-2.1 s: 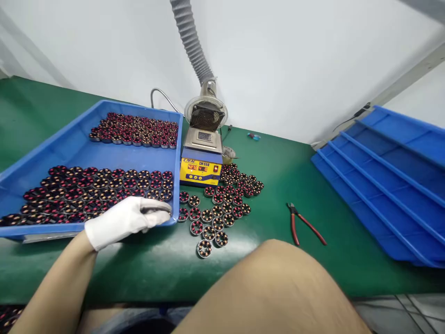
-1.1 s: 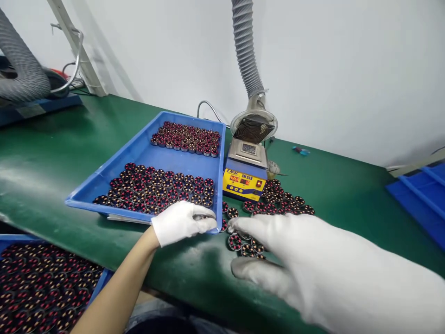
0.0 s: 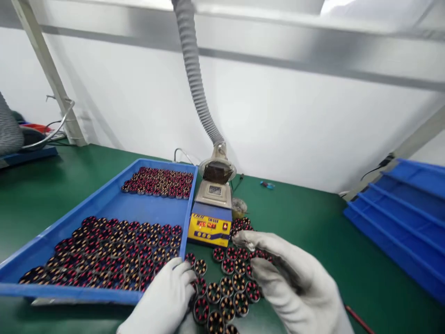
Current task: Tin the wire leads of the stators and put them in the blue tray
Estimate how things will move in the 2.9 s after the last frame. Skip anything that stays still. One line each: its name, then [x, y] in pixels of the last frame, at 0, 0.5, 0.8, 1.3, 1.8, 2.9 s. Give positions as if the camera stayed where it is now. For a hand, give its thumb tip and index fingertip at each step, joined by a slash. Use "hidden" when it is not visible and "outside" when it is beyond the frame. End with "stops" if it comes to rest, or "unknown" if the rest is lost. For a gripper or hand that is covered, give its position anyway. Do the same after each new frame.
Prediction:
round stator with red windings: hidden [244, 218] [224, 226] [218, 228] [217, 225] [213, 222]
left hand: [186, 276]/[191, 284] [236, 233]/[239, 219] [213, 224]/[225, 208] [222, 227]/[225, 222] [222, 222]/[224, 218] [197, 211]/[209, 216]
right hand: [258, 271]/[254, 242] [247, 217]/[235, 207] [236, 216]/[227, 204] [228, 233]/[225, 218] [241, 220]/[237, 216] [217, 222]/[216, 209]

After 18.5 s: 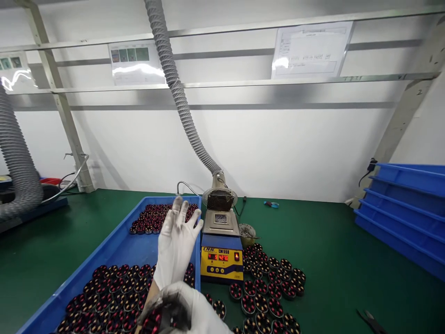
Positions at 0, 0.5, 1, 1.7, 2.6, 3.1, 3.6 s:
round stator with red windings: [153, 322] [233, 241] [226, 247] [221, 249] [215, 250] [218, 252] [225, 254]
left hand: [180, 208]/[186, 199] [223, 268]/[216, 219] [217, 256]/[226, 241] [214, 269]/[222, 231] [206, 245]/[218, 252] [209, 244]/[219, 249] [212, 256]/[219, 251]
right hand: outside/[149, 304] [239, 234]/[237, 228] [229, 244]/[230, 234] [232, 244]/[226, 236] [219, 248]/[220, 241] [225, 249]/[224, 240] [231, 244]/[222, 241]

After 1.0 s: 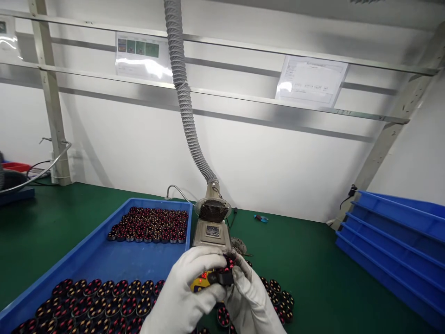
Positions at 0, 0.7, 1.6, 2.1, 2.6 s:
round stator with red windings: [225, 271] [221, 274] [215, 275] [217, 277] [225, 281]
left hand: [214, 281]/[226, 264] [211, 298]/[223, 253] [206, 270]/[219, 279] [208, 267]/[219, 275] [211, 283]/[220, 278]
right hand: [229, 268]/[229, 254] [234, 270]/[226, 258] [219, 272]/[219, 262] [224, 274]/[223, 261] [232, 269]/[220, 263]

